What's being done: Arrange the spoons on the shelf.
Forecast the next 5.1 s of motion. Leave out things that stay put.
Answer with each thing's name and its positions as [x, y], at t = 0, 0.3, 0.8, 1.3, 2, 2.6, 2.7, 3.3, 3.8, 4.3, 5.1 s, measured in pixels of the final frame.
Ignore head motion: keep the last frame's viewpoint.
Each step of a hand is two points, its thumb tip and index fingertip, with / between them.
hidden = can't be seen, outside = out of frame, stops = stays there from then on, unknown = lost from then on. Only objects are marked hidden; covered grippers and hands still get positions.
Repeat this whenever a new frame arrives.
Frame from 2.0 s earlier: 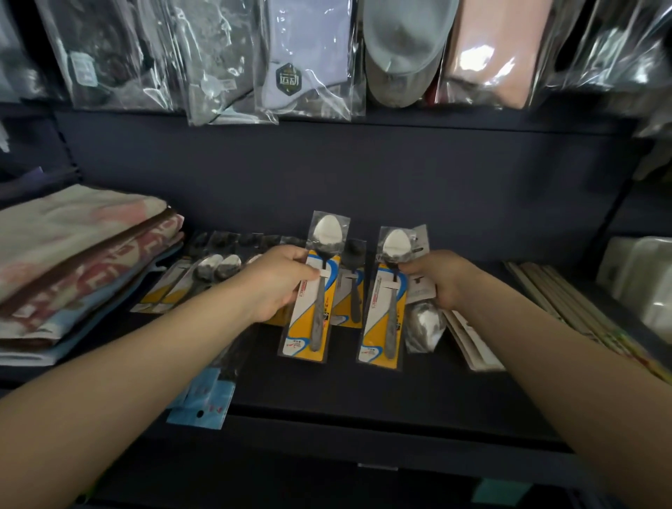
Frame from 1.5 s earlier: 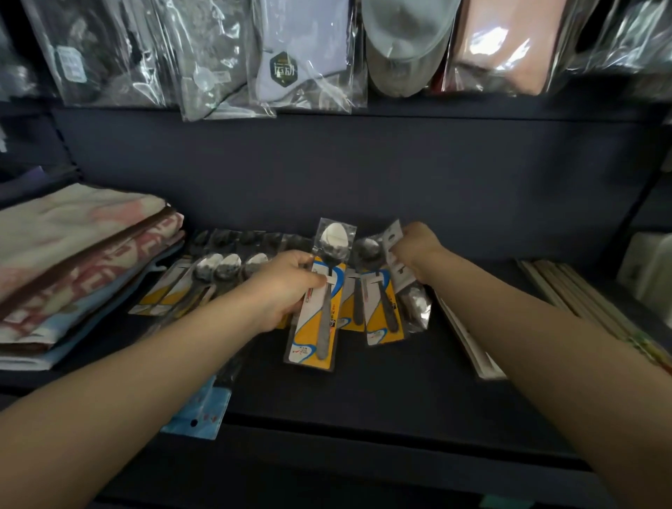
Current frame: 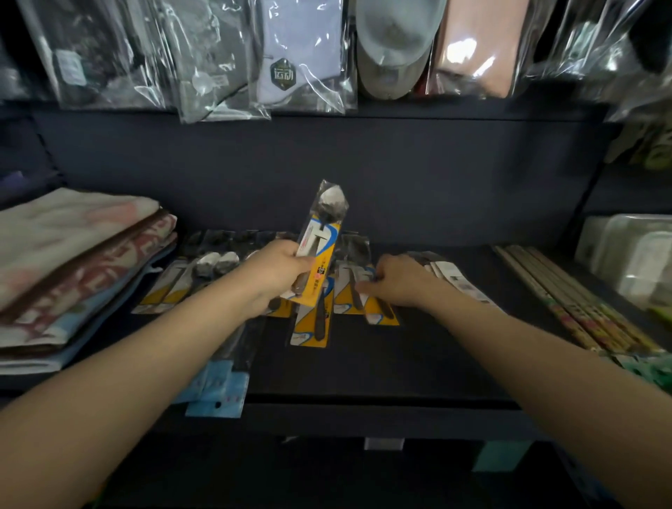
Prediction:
spoon in yellow card pack: [378, 296] [376, 293] [377, 279] [371, 278] stops
spoon in yellow card pack: [319, 250] [315, 254] [323, 259] [398, 279] [395, 283] stops
spoon in yellow card pack: [459, 281] [459, 281] [459, 281] [459, 281] [500, 300] [508, 272] [493, 275] [448, 270] [426, 282] [434, 286] hidden
spoon in yellow card pack: hidden hidden hidden hidden hidden hidden hidden [354, 275] [345, 289] [369, 290] [427, 280]
left hand: [313, 259]/[316, 271] [314, 259]/[316, 272] [318, 263]/[318, 272] [395, 298]/[385, 266] [420, 314]/[407, 277] [419, 244]/[431, 247] [411, 250]/[422, 237] [338, 261]/[341, 240] [334, 271]/[341, 251] [357, 271]/[365, 253] [358, 273]/[373, 263]
right hand: [355, 284]/[377, 279] [364, 281]/[386, 261] [379, 247]/[383, 257] [406, 241]/[403, 244] [422, 285]/[442, 260] [415, 241]/[397, 242] [399, 236]/[392, 241] [425, 237]/[419, 236] [405, 253]/[408, 253] [423, 259]/[415, 250] [430, 235]/[435, 236]

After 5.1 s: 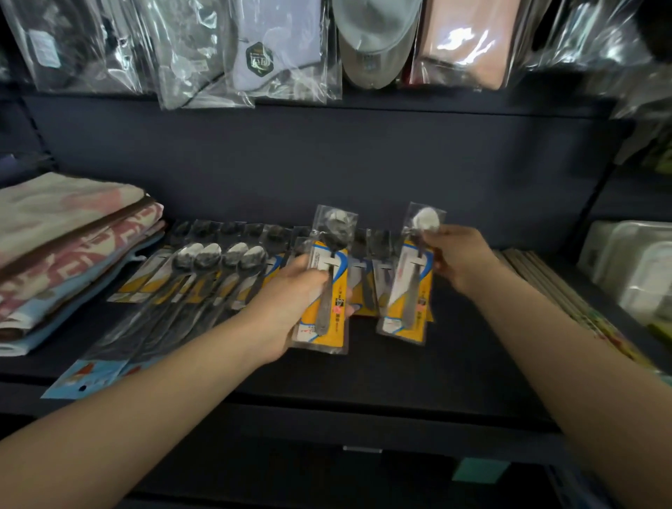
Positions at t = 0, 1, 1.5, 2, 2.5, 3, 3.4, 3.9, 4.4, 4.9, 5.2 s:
spoon in yellow card pack: [289, 295] [289, 295] [289, 295] [289, 295] [289, 295] [289, 295] [275, 311] [263, 310] [253, 310] stops
spoon in yellow card pack: [411, 281] [412, 300] [412, 300] [412, 300] [412, 300] [412, 300] [412, 300] [412, 300] [412, 300] [412, 300] [423, 306]
spoon in yellow card pack: [328, 289] [351, 312] [269, 320] [287, 303] [279, 303] [281, 299] [281, 299] [279, 327] [287, 299] [286, 313] [292, 303]
spoon in yellow card pack: hidden [325, 295] [175, 302] [169, 318] [203, 313] [356, 324] [339, 270] [349, 284] [348, 313] [334, 320] [316, 325]
left hand: [331, 271]/[347, 262] [354, 292]/[353, 272] [179, 290]/[199, 282] [170, 305]/[188, 297] [201, 299]/[224, 288] [248, 366]/[271, 304] [256, 374]/[279, 311] [250, 387]/[282, 309] [312, 366]/[335, 304] [288, 395]/[302, 298] [320, 395]/[341, 323]
right hand: [418, 235]/[421, 236] [379, 236]/[379, 236] [285, 271]/[285, 271] [287, 266]/[293, 273] [278, 291]/[285, 263] [356, 259]/[349, 252] [323, 242]/[314, 258] [331, 264]/[317, 275] [336, 245]/[331, 245] [345, 256]/[340, 266] [394, 244]/[402, 246]

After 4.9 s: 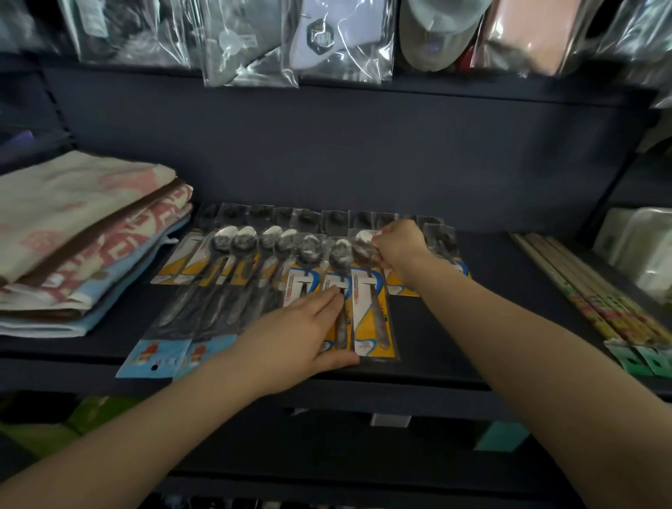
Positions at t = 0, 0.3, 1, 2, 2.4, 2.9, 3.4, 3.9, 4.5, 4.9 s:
spoon in yellow card pack: hidden hidden hidden [433, 284] [417, 314] [416, 292] [416, 292] [416, 292] hidden hidden
spoon in yellow card pack: [452, 257] [464, 287] [395, 295] [429, 306] [422, 310] [359, 312] [288, 314] stops
long spoon in clear sleeve with blue tab: [187, 297] [187, 297] [187, 297] [187, 297] [187, 297] [182, 295] [149, 303] [84, 306] [117, 284] [94, 288]
long spoon in clear sleeve with blue tab: [216, 297] [216, 297] [216, 297] [216, 297] [216, 297] [216, 297] [215, 304] [200, 305] [202, 309] [195, 304]
long spoon in clear sleeve with blue tab: [265, 295] [265, 295] [265, 295] [265, 295] [265, 295] [260, 311] [271, 314] stops
left hand: [366, 369]/[353, 279] [386, 369]/[393, 303] [406, 379]/[389, 257] [417, 363]/[402, 303] [422, 368]/[406, 280] [187, 421]/[213, 307] [164, 381]/[182, 306] [110, 366]/[162, 296] [187, 307]/[184, 271] [191, 323]/[192, 270]
right hand: [381, 240]/[378, 250] [428, 228]/[433, 231] [391, 237]/[393, 247] [423, 226]/[428, 235] [413, 254]/[421, 228] [253, 310]/[229, 289] [211, 299]/[221, 254] [182, 312]/[196, 262] [234, 236]/[233, 234] [220, 219]/[216, 215]

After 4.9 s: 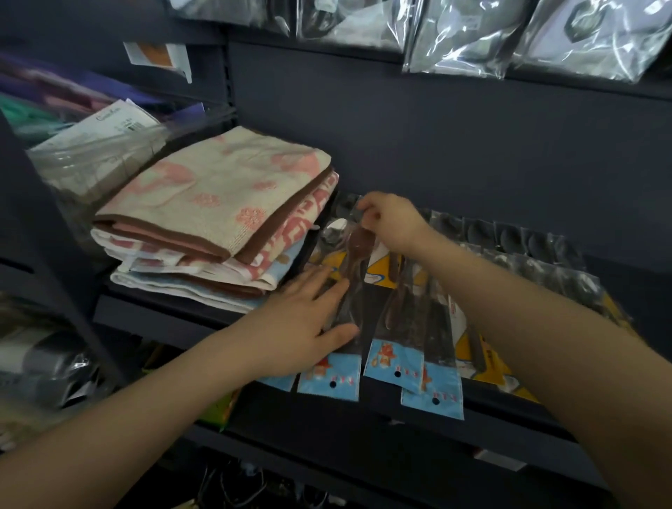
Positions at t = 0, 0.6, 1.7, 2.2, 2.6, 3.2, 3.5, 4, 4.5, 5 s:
spoon in yellow card pack: [469, 336] [469, 336] [469, 336] [469, 336] [469, 336] [469, 336] [469, 336] [466, 322] [461, 324] [481, 335]
long spoon in clear sleeve with blue tab: [346, 299] [347, 295] [344, 289] [344, 289] [340, 287] [333, 291] stops
long spoon in clear sleeve with blue tab: [401, 313] [398, 307] [376, 299] [379, 310] [371, 311] [371, 308] stops
long spoon in clear sleeve with blue tab: [434, 331] [434, 331] [421, 323] [422, 330] [422, 330] [422, 330] [420, 323] [425, 317] [420, 311] [412, 315]
left hand: [359, 322]/[353, 265] [357, 313]/[356, 264] [370, 375]/[378, 344] [354, 369]/[355, 362] [339, 350]/[329, 336] [352, 393]/[375, 360] [389, 425]/[395, 360] [420, 426]/[413, 375] [406, 383]/[409, 360] [484, 421]/[463, 375]
right hand: [369, 213]/[360, 207] [415, 235]/[407, 230] [416, 235]/[416, 236] [388, 231]/[391, 232] [372, 223]/[371, 228] [382, 231]/[381, 231] [409, 222]/[406, 228] [434, 227]/[433, 240] [451, 247]/[449, 248] [494, 268]/[493, 244]

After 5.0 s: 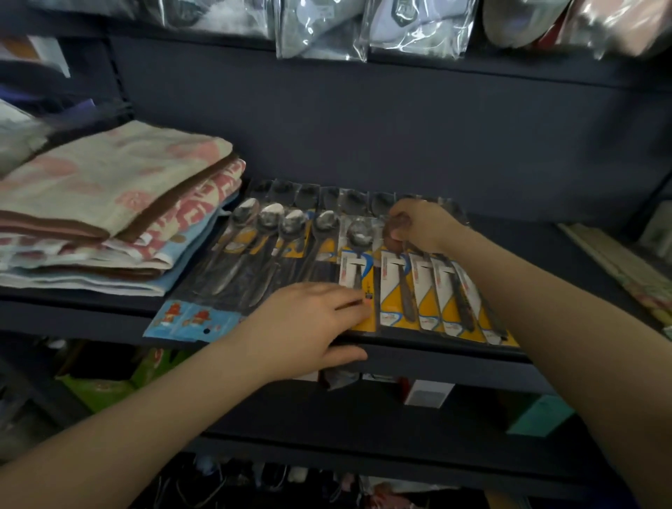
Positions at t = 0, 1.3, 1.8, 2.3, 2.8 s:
spoon in yellow card pack: [485, 304] [521, 296] [535, 296] [548, 293] [553, 302]
spoon in yellow card pack: [452, 294] [452, 294] [465, 290] [484, 288] [484, 288]
spoon in yellow card pack: [397, 281] [411, 267] stops
spoon in yellow card pack: [424, 287] [443, 282] [445, 279] [451, 276] [455, 277]
left hand: [363, 350]/[357, 321] [465, 332]/[454, 278] [465, 338]/[450, 278] [479, 330]/[462, 273] [508, 340]/[469, 294]
right hand: [390, 231]/[390, 212] [458, 238]/[451, 223] [448, 229]/[431, 222] [474, 230]/[473, 209] [468, 262]/[485, 240]

